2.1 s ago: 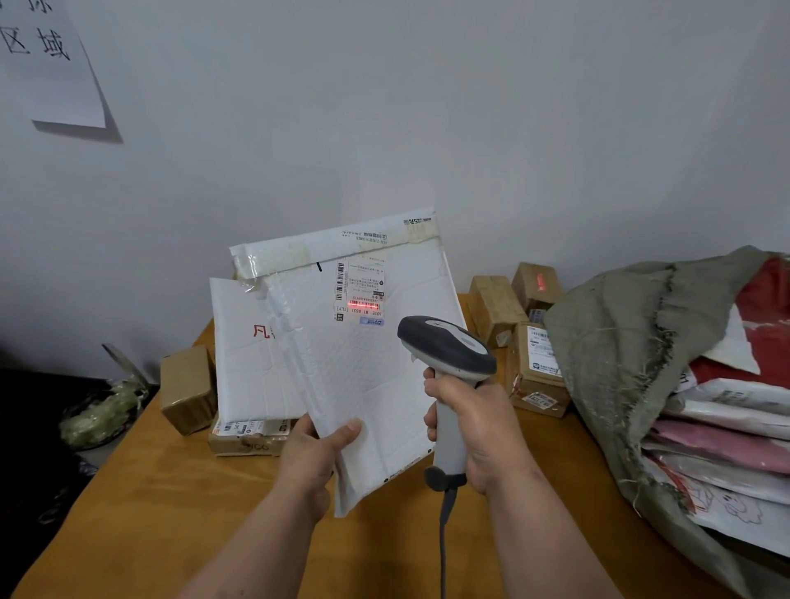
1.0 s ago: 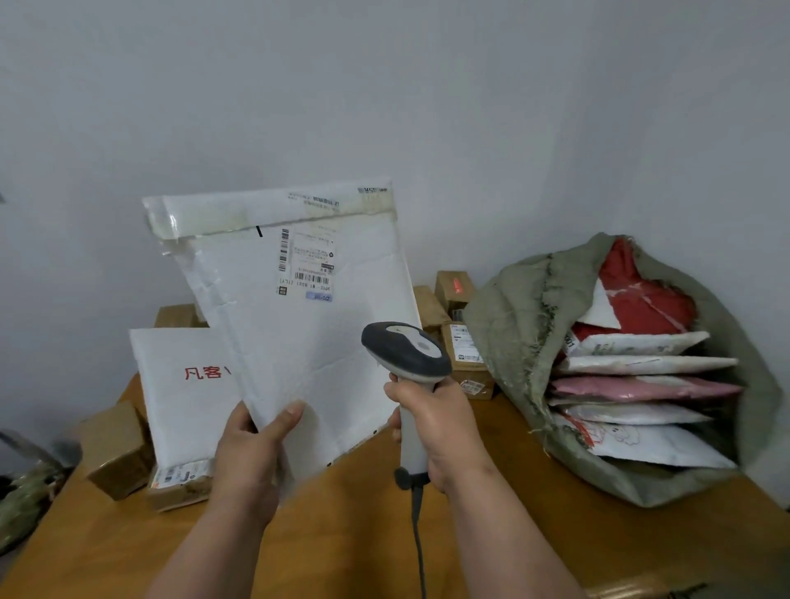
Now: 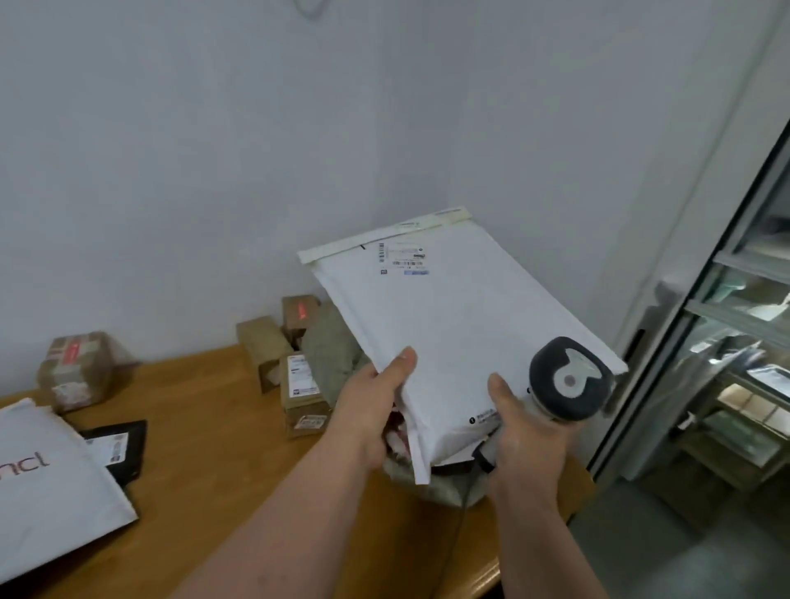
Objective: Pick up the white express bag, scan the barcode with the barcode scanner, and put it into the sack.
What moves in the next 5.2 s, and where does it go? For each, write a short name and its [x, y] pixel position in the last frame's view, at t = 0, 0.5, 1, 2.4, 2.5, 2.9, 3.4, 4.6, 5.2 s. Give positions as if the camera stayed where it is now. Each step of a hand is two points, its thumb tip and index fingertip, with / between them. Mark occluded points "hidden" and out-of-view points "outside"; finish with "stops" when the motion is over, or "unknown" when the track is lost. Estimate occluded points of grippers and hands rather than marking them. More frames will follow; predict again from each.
gray and black barcode scanner: [555, 395] [642, 297] [614, 271] [505, 288] [514, 292] [535, 260] [542, 232] [223, 389] [35, 460]
large white bubble mailer: [457, 327] [559, 287] [509, 287] [446, 284] [446, 285] [461, 278] [471, 282] [440, 312] [440, 312]
white Vancl mailer with red logo: [43, 484] [43, 484] [43, 484] [43, 484] [43, 484] [43, 484] [43, 484] [43, 484] outside
green woven sack: [370, 395] [432, 368] [426, 367] [397, 350] [395, 353] [407, 353] [428, 344] [328, 357] [328, 357]
left hand: [416, 351]/[417, 362] [411, 348]/[371, 309] [330, 282]/[328, 282] [442, 305]/[419, 288] [441, 306]/[418, 289] [453, 309]/[446, 288] [469, 315]/[462, 302] [69, 497]/[26, 499] outside
right hand: [493, 371]/[560, 375] [585, 297]/[647, 286] [567, 276]/[595, 265] [486, 280]/[490, 287] [493, 285]/[499, 292] [513, 257]/[520, 262] [523, 228]/[540, 225] [179, 394]/[195, 383] outside/[3, 463]

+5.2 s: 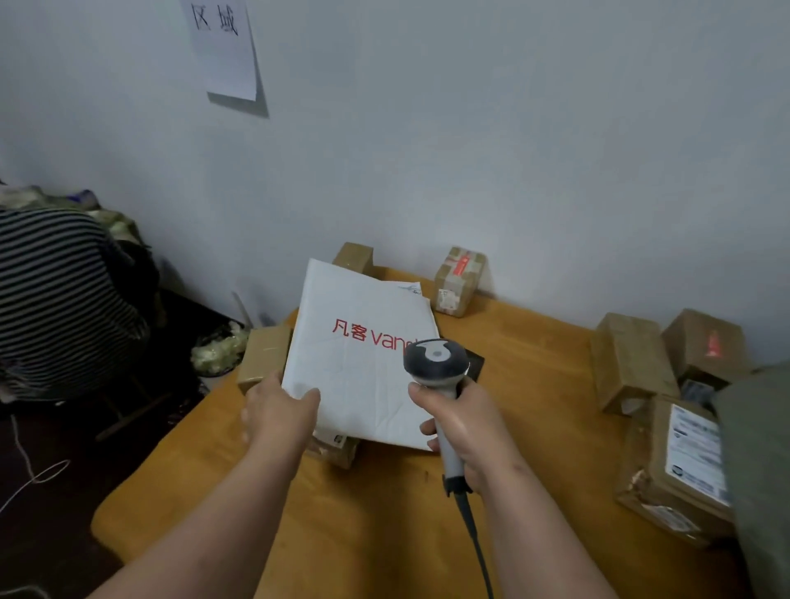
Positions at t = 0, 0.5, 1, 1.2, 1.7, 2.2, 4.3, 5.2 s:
gray and black barcode scanner: [442, 392] [395, 363] [542, 380] [623, 470] [654, 576] outside [545, 500] outside
white Vancl mailer with red logo: [362, 352] [352, 315] [429, 280] [500, 361] [521, 454] [483, 464] [471, 483] [584, 363]
left hand: [315, 388]/[279, 373] [343, 322]/[337, 292] [473, 277]/[460, 245] [512, 348]/[495, 319] [444, 515]/[400, 503] [412, 498]/[398, 479] [409, 486]/[398, 487] [516, 410]/[541, 422]
right hand: [410, 382]/[422, 376] [361, 363]/[388, 345] [475, 377]/[543, 357] [571, 438]/[632, 450] [590, 531]/[651, 556] [630, 542]/[681, 578] [526, 493]/[524, 499] outside/[651, 593]

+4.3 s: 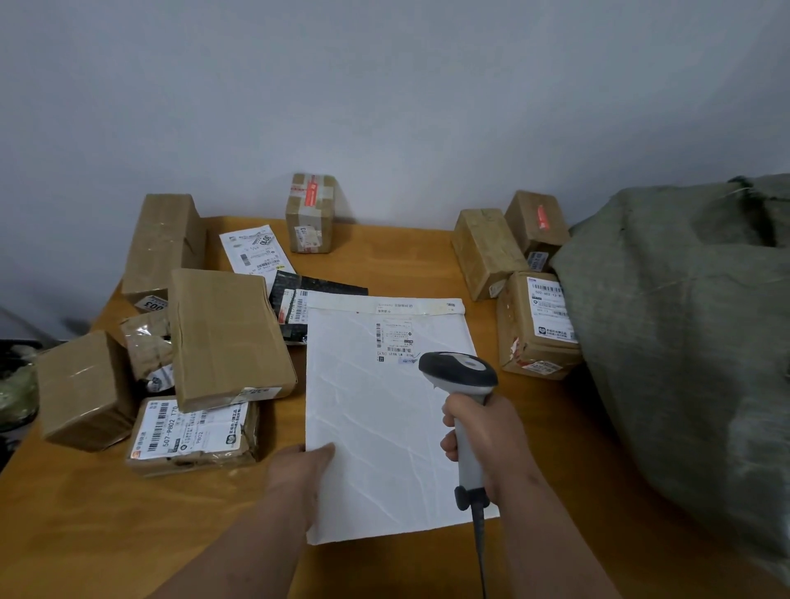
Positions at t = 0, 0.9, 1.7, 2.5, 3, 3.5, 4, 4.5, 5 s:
gray and black barcode scanner: [463, 405] [611, 474] outside outside hidden outside outside outside outside
white Vancl mailer with red logo: [393, 417] hidden hidden outside outside outside outside outside outside
green woven sack: [685, 346] [685, 346] [685, 346] [622, 336] [599, 366] [668, 354] [656, 339] [603, 330] [607, 324]
left hand: [332, 448]/[321, 453] [455, 364]/[488, 368] outside outside/[759, 326] [748, 244]/[711, 208] outside outside outside outside
right hand: [446, 407]/[446, 413] [578, 475]/[577, 455] outside outside unknown

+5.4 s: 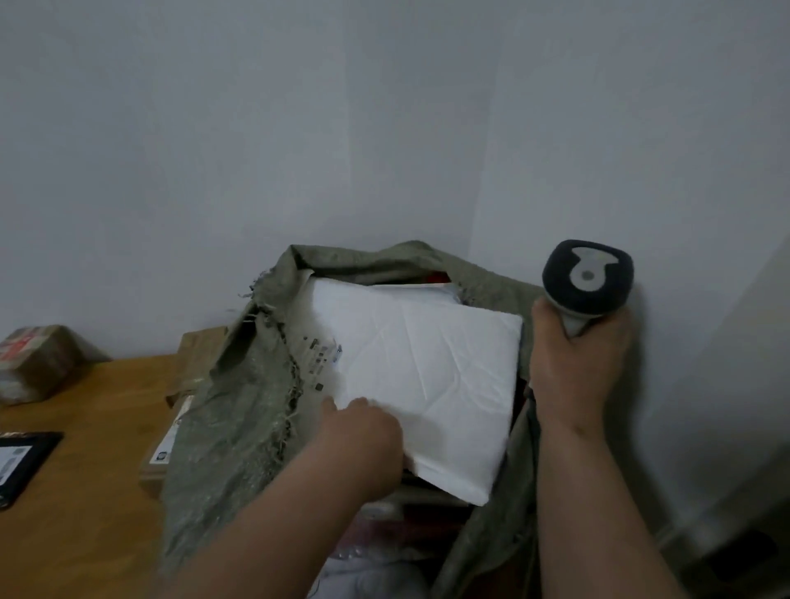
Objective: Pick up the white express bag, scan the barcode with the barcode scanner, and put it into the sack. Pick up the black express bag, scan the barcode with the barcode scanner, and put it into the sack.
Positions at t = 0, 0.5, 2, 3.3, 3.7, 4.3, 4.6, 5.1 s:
gray and black barcode scanner: [583, 299] [582, 294] outside outside outside [34, 455] [47, 444] outside
white Vancl mailer with red logo: [407, 377] [384, 327] [384, 353] stops
black express bag: [17, 464] [17, 464] [17, 464] [9, 475] [22, 462] [33, 458] [52, 466] [30, 550]
small white express bag: hidden hidden hidden hidden hidden hidden outside [48, 476]
green woven sack: [358, 420] [365, 413] [444, 411] stops
left hand: [380, 449]/[373, 446] [387, 371]/[381, 369] outside outside outside outside outside outside
right hand: [541, 297]/[573, 291] [547, 288]/[562, 273] outside outside outside [16, 454]/[28, 449] [25, 440]/[39, 438] outside

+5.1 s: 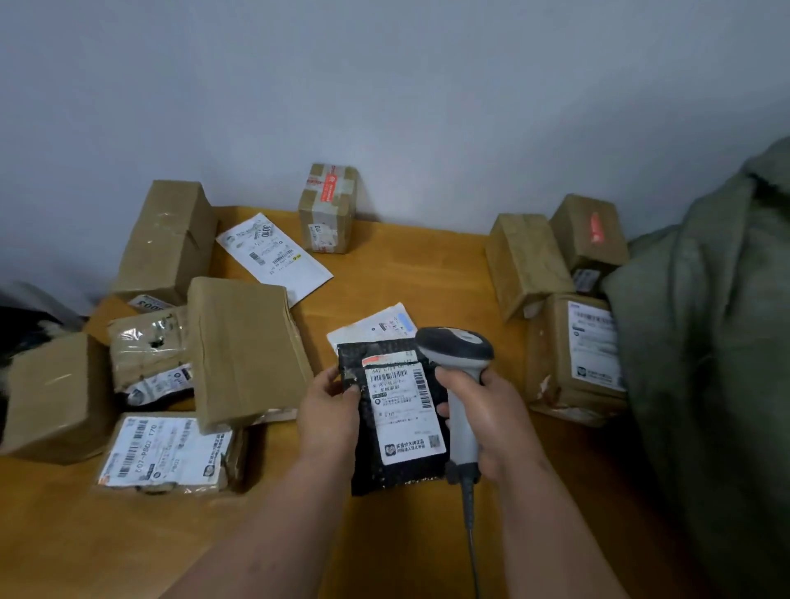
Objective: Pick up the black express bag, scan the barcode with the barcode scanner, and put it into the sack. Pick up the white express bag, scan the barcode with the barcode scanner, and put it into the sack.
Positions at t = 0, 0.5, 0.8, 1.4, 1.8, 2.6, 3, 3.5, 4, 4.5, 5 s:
gray and black barcode scanner: [458, 383] [426, 476] [405, 518] [409, 588] outside outside outside outside outside outside outside
black express bag: [397, 415] [346, 419] [330, 426] [337, 440] [375, 454] outside outside outside outside outside outside
left hand: [352, 384]/[343, 359] [286, 393]/[284, 387] [258, 400]/[256, 392] [252, 422]/[251, 411] [292, 439]/[287, 435] outside outside outside outside outside [417, 521]/[397, 480]
right hand: [434, 368]/[438, 370] [384, 458]/[393, 454] [358, 515]/[370, 507] [350, 592]/[369, 572] outside/[458, 592] outside outside outside outside outside outside/[585, 555]

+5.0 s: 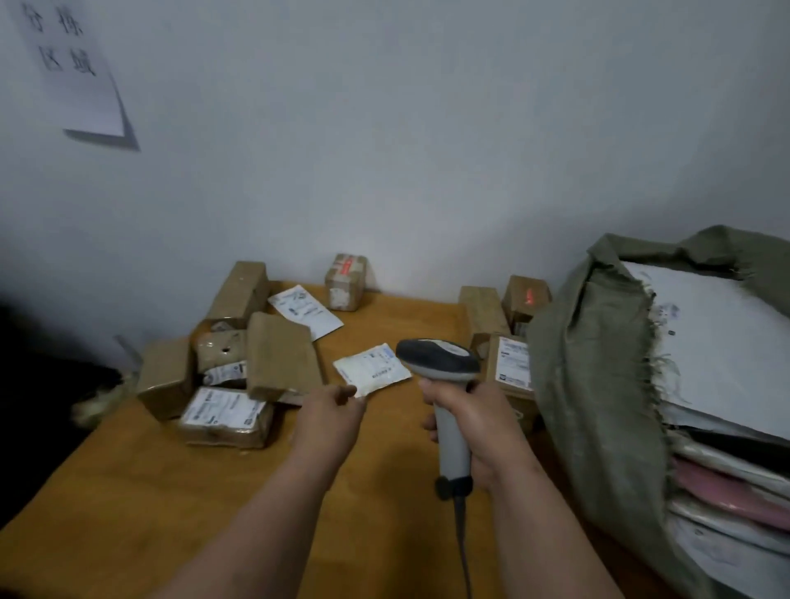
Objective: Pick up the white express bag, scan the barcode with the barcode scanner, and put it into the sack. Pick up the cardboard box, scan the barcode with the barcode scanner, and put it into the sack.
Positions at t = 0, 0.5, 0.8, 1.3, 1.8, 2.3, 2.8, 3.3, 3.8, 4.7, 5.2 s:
gray and black barcode scanner: [446, 396] [406, 375] [422, 373] [414, 381] [399, 352] [370, 349] [358, 362] [469, 398] outside outside outside
small white express bag: [372, 369] [372, 369] [371, 368] [374, 390] [372, 354] [354, 348] [349, 356] [423, 350] [766, 440] [788, 483] hidden
left hand: [360, 392]/[354, 383] [340, 378]/[325, 370] [369, 373]/[348, 358] [369, 376]/[360, 371] [354, 349]/[354, 344] [330, 342]/[329, 337] [319, 353]/[318, 345] [394, 348]/[396, 337] [712, 440]/[749, 431] [781, 493]/[778, 483] [674, 401]/[674, 388]
right hand: [416, 382]/[424, 380] [387, 360]/[395, 366] [406, 359]/[412, 368] [401, 365]/[406, 376] [382, 345]/[386, 343] [351, 342]/[354, 340] [335, 354]/[345, 348] [445, 379]/[458, 374] outside outside outside

